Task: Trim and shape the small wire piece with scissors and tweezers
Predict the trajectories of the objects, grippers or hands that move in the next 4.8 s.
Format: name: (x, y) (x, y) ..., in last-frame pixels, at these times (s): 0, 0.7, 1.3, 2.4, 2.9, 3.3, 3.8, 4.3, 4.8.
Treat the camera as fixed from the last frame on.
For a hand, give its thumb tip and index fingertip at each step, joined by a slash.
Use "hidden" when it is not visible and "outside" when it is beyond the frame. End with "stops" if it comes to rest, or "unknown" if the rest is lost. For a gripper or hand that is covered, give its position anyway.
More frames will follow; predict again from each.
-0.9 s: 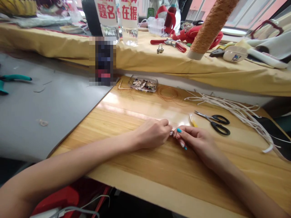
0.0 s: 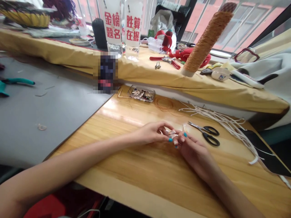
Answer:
small pale wire ornament: (173, 134) (166, 123) (165, 120) (165, 122) (164, 121) (165, 123) stops
black-handled scissors: (206, 132) (204, 131) (208, 131) (201, 129) (188, 142) (185, 146) stops
left hand: (172, 141)/(175, 131) (164, 124)/(163, 125) (163, 123)/(163, 123) (162, 121)/(166, 119) (161, 119)/(164, 118) (163, 121)/(165, 116) stops
right hand: (182, 135)/(179, 140) (204, 134)/(199, 128) (209, 137)/(206, 135) (203, 133)/(194, 125) (184, 148)/(174, 139) (179, 149)/(173, 145) (178, 153)/(178, 152) (177, 153)/(179, 154) (176, 151)/(177, 150)

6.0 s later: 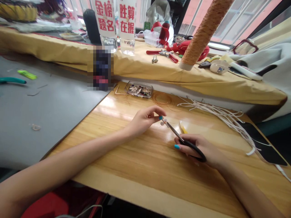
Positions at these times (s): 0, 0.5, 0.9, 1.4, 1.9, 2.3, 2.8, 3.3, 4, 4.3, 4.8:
black-handled scissors: (185, 142) (186, 142) (187, 143) (185, 143) (187, 144) (186, 144) (186, 143) (184, 144) (186, 142) (202, 125) (194, 122)
right hand: (175, 148)/(178, 149) (175, 146)/(178, 148) (176, 148)/(177, 147) (175, 146)/(179, 150) (176, 148)/(178, 149) (175, 147)/(176, 149) (175, 148)/(176, 149) (174, 146)/(178, 151) (175, 145)/(176, 146) (198, 128)/(201, 116) (182, 132)/(187, 135)

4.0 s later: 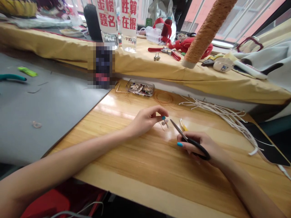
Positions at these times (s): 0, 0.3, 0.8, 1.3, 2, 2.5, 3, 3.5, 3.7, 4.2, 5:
small pale wire ornament: (165, 122) (160, 122) (162, 122) (164, 123) (172, 134) (169, 136) (169, 136) (171, 138) (171, 138) (170, 141) (169, 141)
black-handled scissors: (190, 141) (205, 124) (197, 121) stops
yellow tweezers: (186, 130) (186, 130) (189, 132) (188, 133) (190, 139) (207, 144) (244, 122) (213, 135) (211, 138) (208, 139) (207, 142)
left hand: (164, 118)/(166, 117) (159, 115)/(164, 114) (163, 116)/(163, 118) (164, 116)/(165, 118) (171, 131)/(174, 130) (167, 131)/(170, 129) (167, 130)/(173, 131) (167, 137)/(172, 137) (167, 138)/(171, 138) (169, 140)/(169, 140) (167, 139)/(170, 141)
right hand: (177, 144)/(178, 145) (200, 127)/(203, 115) (184, 131)/(189, 134) (180, 131)/(179, 124) (173, 137)/(172, 144) (197, 124)/(193, 113) (215, 124)/(203, 116) (186, 128)/(188, 135) (181, 133)/(188, 137) (180, 131)/(190, 141) (178, 132)/(185, 144)

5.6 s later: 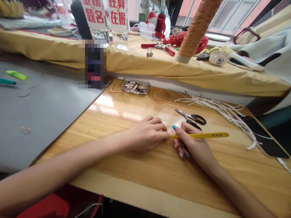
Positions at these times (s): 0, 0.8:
yellow tweezers: (201, 136) (201, 150)
right hand: (174, 126)/(182, 137) (172, 133)/(178, 146)

